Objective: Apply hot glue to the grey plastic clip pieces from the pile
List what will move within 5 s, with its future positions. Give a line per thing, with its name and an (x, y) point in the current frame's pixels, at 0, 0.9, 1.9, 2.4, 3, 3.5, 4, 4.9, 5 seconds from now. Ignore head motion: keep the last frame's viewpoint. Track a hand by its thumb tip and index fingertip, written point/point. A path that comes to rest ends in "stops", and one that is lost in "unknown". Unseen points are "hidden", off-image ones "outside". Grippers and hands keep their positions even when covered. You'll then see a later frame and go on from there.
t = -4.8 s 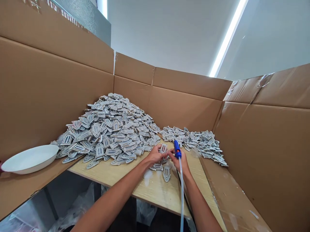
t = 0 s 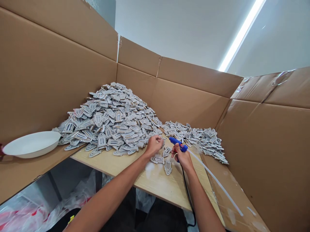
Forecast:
blue hot glue gun: (178, 144) (177, 145) (176, 145) (174, 147) (181, 145) (179, 145) (179, 145) (179, 149) (177, 151)
grey plastic clip piece: (162, 140) (164, 142) (164, 142) (163, 144) (140, 123) (118, 106) hidden hidden hidden
grey plastic clip piece: (166, 153) (166, 153) (166, 153) (166, 153) (166, 153) (166, 153) (166, 153) (166, 147) (166, 147)
left hand: (163, 141)/(162, 142) (166, 140)/(163, 144) (165, 140)/(163, 143) (163, 141)/(161, 143) (144, 123)/(143, 124) (120, 106)/(117, 106) (138, 111)/(139, 113) (164, 150)/(163, 146) (163, 150)/(162, 144)
right hand: (176, 142)/(173, 151) (173, 143)/(172, 155) (171, 144)/(174, 155) (168, 145)/(169, 156) (176, 141)/(174, 152) (175, 142)/(174, 153) (175, 142)/(174, 153) (176, 156)/(174, 155) (175, 159)/(173, 156)

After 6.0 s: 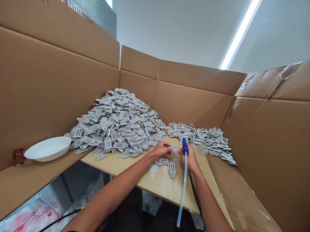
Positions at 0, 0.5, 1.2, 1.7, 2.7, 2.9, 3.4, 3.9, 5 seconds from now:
grey plastic clip piece: (175, 150) (173, 150) (172, 149) (173, 148) (166, 144) (165, 142) (165, 143) (165, 143) (164, 141)
left hand: (173, 152)/(172, 147) (175, 155)/(174, 152) (173, 152)/(174, 153) (174, 150)/(173, 150) (172, 148)/(168, 144) (171, 147)/(169, 145) (174, 148)/(171, 145) (174, 148)/(170, 144) (165, 144)/(165, 143)

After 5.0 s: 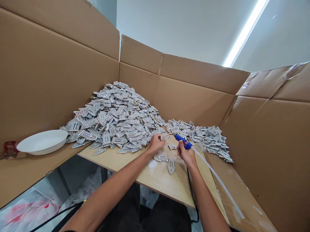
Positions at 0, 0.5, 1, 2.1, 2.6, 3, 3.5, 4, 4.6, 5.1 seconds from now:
blue hot glue gun: (184, 142) (179, 143) (179, 143) (195, 142) (192, 143) (182, 145) (182, 146) (181, 144) (182, 142) (183, 142)
right hand: (180, 139)/(178, 150) (175, 141)/(175, 152) (174, 142)/(176, 152) (191, 136)/(186, 145) (188, 138)/(183, 147) (178, 149)/(179, 149) (178, 151)/(177, 150) (176, 149)/(177, 150) (175, 146)/(175, 148) (178, 145)/(177, 143)

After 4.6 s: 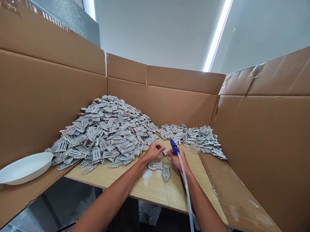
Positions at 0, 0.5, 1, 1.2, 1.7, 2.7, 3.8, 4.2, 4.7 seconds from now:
grey plastic clip piece: (166, 152) (167, 151) (167, 151) (166, 150) (166, 151) (160, 145) (161, 142) (158, 145) (160, 148)
left hand: (166, 149)/(164, 151) (163, 153)/(164, 152) (170, 150)/(168, 152) (171, 151)/(168, 150) (171, 152)/(166, 149) (163, 151)/(163, 145) (163, 151)/(162, 145) (159, 145)/(157, 146) (160, 145)/(158, 148)
right hand: (168, 151)/(169, 154) (171, 150)/(170, 148) (171, 149)/(171, 149) (170, 149)/(171, 149) (170, 149)/(173, 150) (168, 146)/(167, 155) (164, 148)/(167, 153) (169, 145)/(168, 155) (167, 146)/(167, 156)

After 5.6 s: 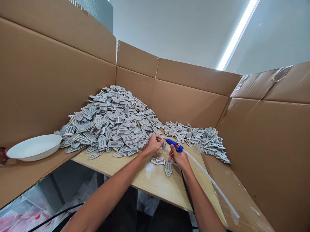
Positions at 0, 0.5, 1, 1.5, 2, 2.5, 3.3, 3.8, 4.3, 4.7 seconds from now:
blue hot glue gun: (175, 145) (193, 144) (190, 144) (185, 144) (183, 144) (179, 144) (178, 144) stops
grey plastic clip piece: (164, 144) (164, 147) (156, 137) hidden hidden hidden hidden hidden hidden hidden
left hand: (163, 143)/(161, 142) (164, 148)/(162, 149) (160, 135)/(158, 134) (155, 154)/(158, 151) unknown
right hand: (171, 143)/(170, 153) (189, 139)/(185, 146) (187, 138)/(183, 147) (179, 140)/(177, 148) (178, 141)/(176, 150) (174, 142)/(173, 151) (173, 142)/(173, 152) stops

